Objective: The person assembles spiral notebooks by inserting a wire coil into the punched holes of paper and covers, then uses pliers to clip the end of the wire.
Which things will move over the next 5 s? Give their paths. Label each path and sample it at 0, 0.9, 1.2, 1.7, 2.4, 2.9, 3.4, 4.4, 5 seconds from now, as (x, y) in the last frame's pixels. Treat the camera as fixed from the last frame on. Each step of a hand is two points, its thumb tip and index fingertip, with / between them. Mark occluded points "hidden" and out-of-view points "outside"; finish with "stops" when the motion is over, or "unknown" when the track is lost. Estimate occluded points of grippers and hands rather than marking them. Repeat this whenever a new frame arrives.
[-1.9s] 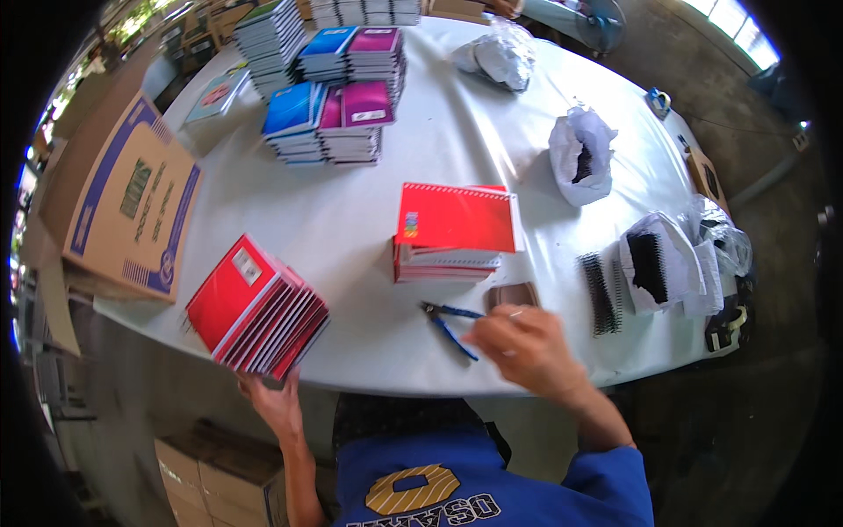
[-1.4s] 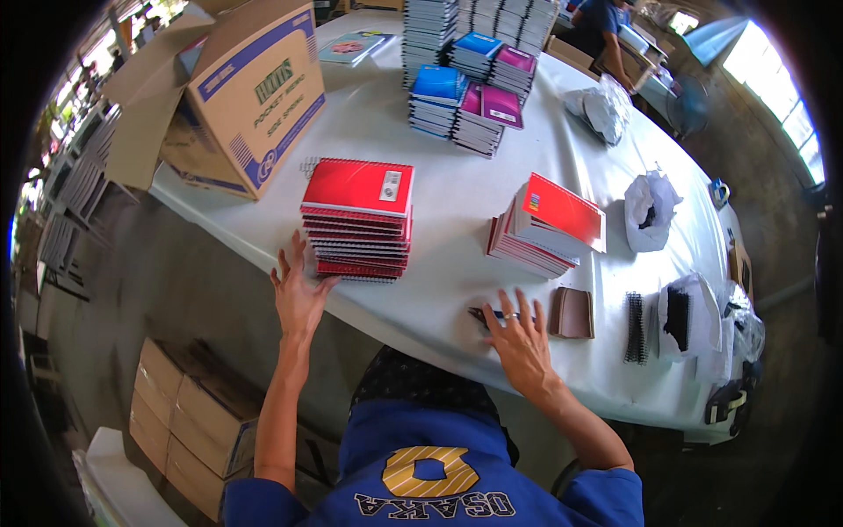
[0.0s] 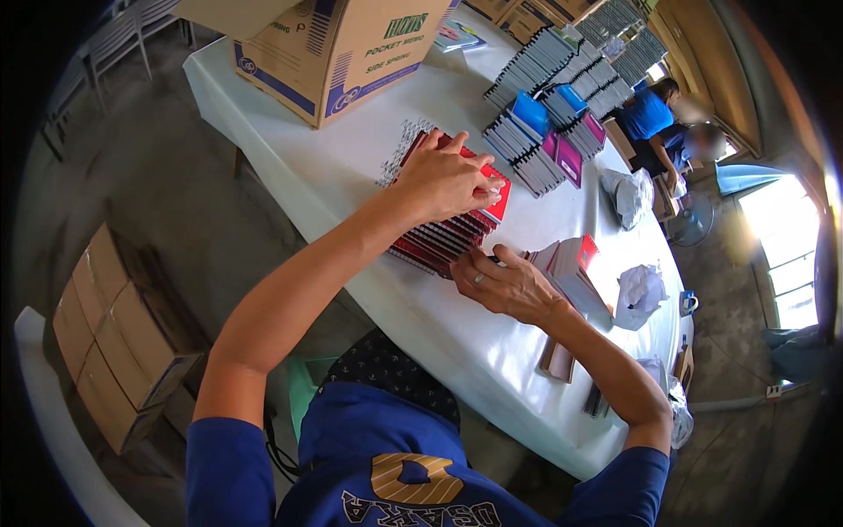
blue-handled cutting pliers: (485, 265) (474, 276) (479, 268) (477, 264) (474, 263) (477, 261) (463, 274) (480, 267) (474, 271)
right hand: (479, 281)/(463, 267) (494, 290)/(474, 271) (488, 281)/(466, 268) (495, 282)/(483, 267) (487, 274)/(479, 270) (488, 274)/(473, 266) (489, 291)/(486, 281) (509, 287)/(501, 270) (494, 285)/(480, 273)

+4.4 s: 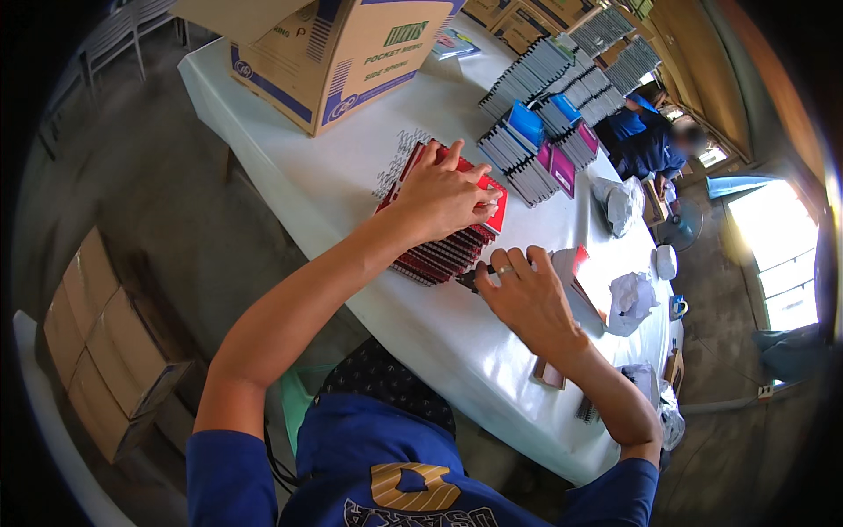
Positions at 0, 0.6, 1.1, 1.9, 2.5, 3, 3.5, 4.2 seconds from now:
blue-handled cutting pliers: (477, 278) (472, 282) (468, 287) (490, 269) (498, 266) (500, 260) stops
right hand: (506, 298)/(498, 281) (491, 296)/(477, 284) (483, 310)/(486, 295) (510, 282)/(496, 273) (517, 277)/(507, 264) (526, 269)/(506, 257) (526, 275)/(510, 253) (526, 274)/(513, 255)

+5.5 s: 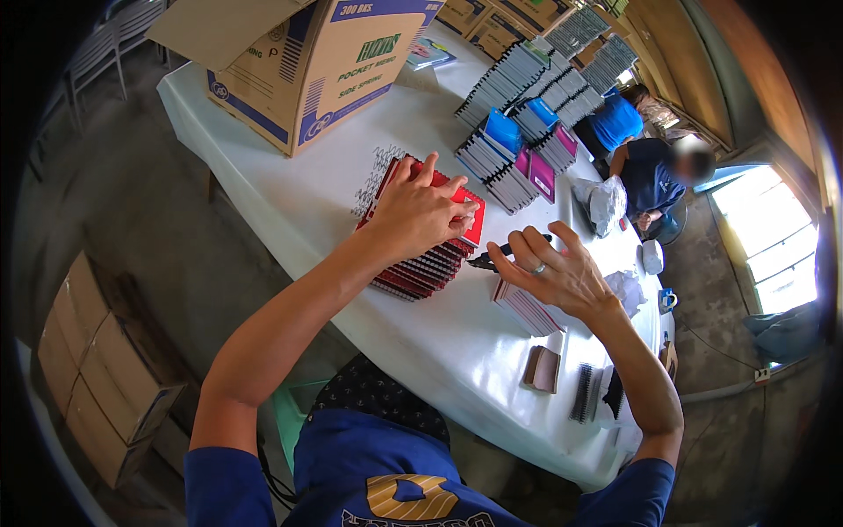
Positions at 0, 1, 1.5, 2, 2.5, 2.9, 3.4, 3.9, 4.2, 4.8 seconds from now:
blue-handled cutting pliers: (493, 258) (494, 255) (504, 301) (481, 337) (481, 337) (481, 337) (481, 337) (481, 337) (479, 332) (464, 368)
stack of red spiral notebooks: (420, 235) (420, 235) (420, 235) (420, 235) (408, 241) (425, 257) (439, 236) (459, 236) (473, 247) (473, 247)
left hand: (461, 225)/(465, 209) (461, 225)/(466, 211) (458, 223)/(463, 207) (399, 213)/(378, 163) (362, 240)/(346, 218) (423, 197)/(415, 220) (427, 181)/(418, 217) (436, 155)/(417, 204) (474, 205)/(460, 188) (438, 259)/(432, 226)
right hand: (520, 263)/(497, 249) (524, 262)/(503, 245) (499, 325)/(527, 298) (493, 202)/(453, 210) (458, 213)/(408, 222) (441, 302)/(421, 285) (380, 254)/(404, 213) (374, 267)/(407, 218) (463, 336)/(485, 314) (450, 382)/(476, 346)

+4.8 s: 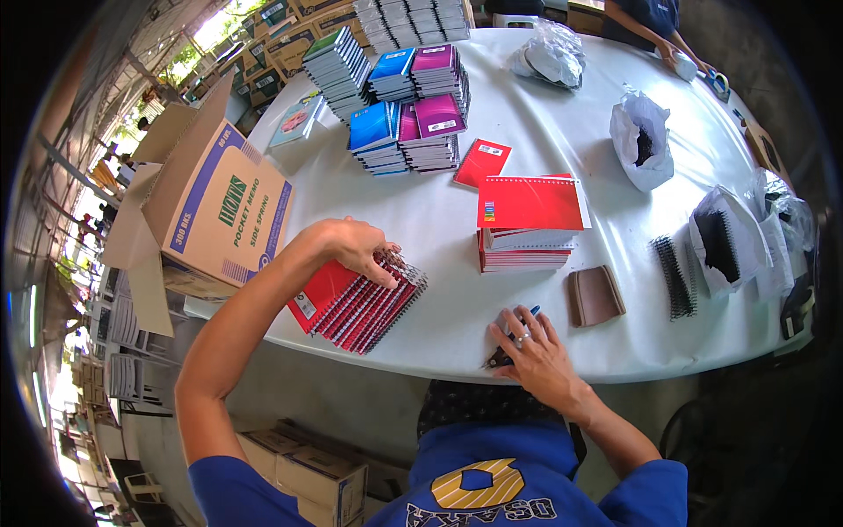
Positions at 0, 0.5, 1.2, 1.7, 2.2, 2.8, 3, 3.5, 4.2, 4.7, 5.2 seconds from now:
blue-handled cutting pliers: (508, 348) (439, 344) (392, 315) (383, 300) (390, 307) (397, 310) (394, 310) (399, 310) (399, 319) (404, 320) (405, 314)
left hand: (389, 291)/(386, 257) (390, 291)/(383, 267) (387, 262)/(413, 227) (382, 263)/(414, 223) (381, 260)/(416, 228) (390, 268)/(426, 234) (389, 268)/(429, 238) (393, 271)/(430, 242) (393, 274)/(413, 262) stops
right hand: (499, 371)/(499, 325) (444, 354)/(445, 328) (410, 282)/(377, 331) (400, 276)/(369, 325) (409, 272)/(374, 320) (416, 274)/(381, 325) (413, 276)/(383, 324) (415, 277)/(387, 325) (415, 284)/(385, 331) (422, 282)/(393, 331) (416, 282)/(392, 328)

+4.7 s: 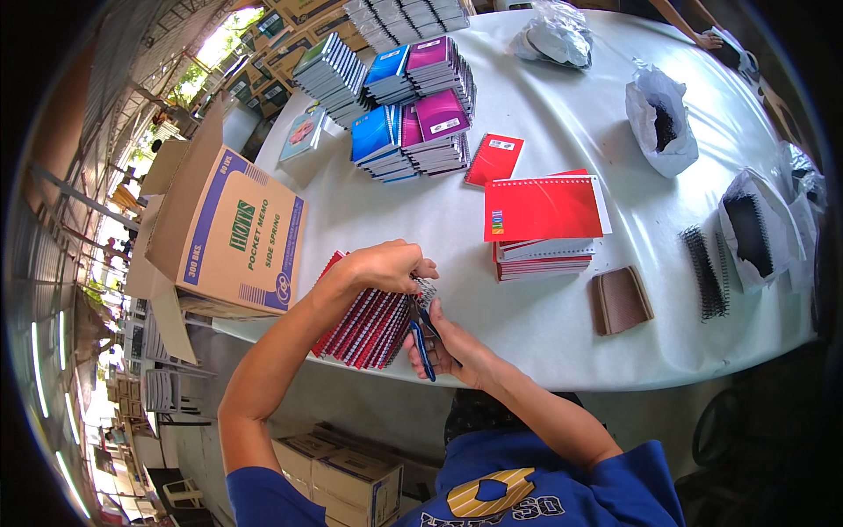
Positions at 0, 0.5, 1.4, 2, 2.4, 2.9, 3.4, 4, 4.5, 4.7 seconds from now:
blue-handled cutting pliers: (421, 335) (422, 328) (425, 332) (426, 323) (431, 330) (434, 324) (435, 331) (438, 340) stops
right hand: (438, 295)/(412, 346) (433, 294)/(410, 343) (436, 294)/(414, 344) (437, 286)/(418, 336) (444, 294)/(422, 343) (442, 290)/(422, 337) (443, 293)/(427, 341) (445, 302)/(427, 351) (442, 296)/(435, 343) (446, 298)/(428, 347)

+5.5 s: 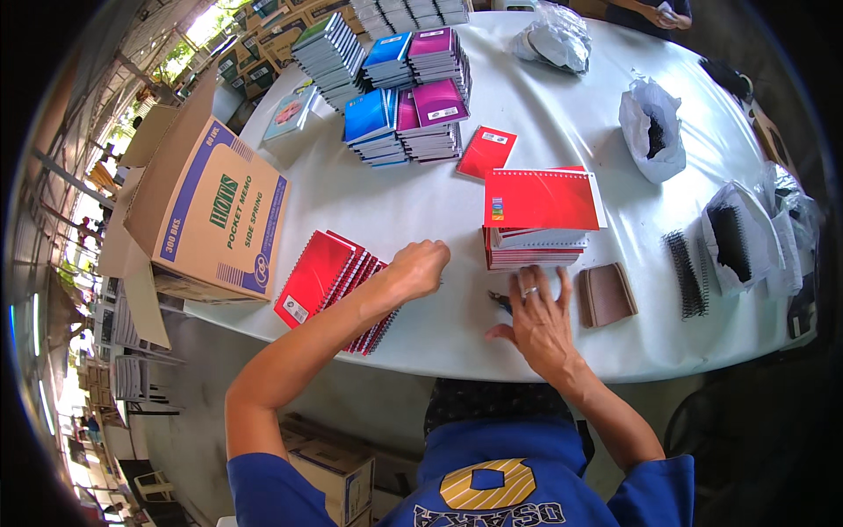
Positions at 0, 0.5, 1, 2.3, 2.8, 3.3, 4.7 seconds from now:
blue-handled cutting pliers: (507, 304) (514, 301) (514, 301) (514, 301) (514, 301) (514, 301) (495, 322)
single red spiral notebook: (486, 153) (486, 153) (486, 153) (525, 109) (305, 249) (329, 255) (324, 251)
left hand: (430, 275)/(439, 258) (331, 287)/(314, 228) (324, 367)/(284, 355) (382, 341)/(350, 316) (230, 253)/(264, 240) (298, 265)/(295, 241) (409, 313)/(403, 306)
right hand: (491, 330)/(516, 278) (426, 302)/(424, 280) (625, 83)/(630, 82) (538, 79)/(539, 71) (292, 218)/(287, 209) (323, 227)/(326, 214) (519, 340)/(510, 306)

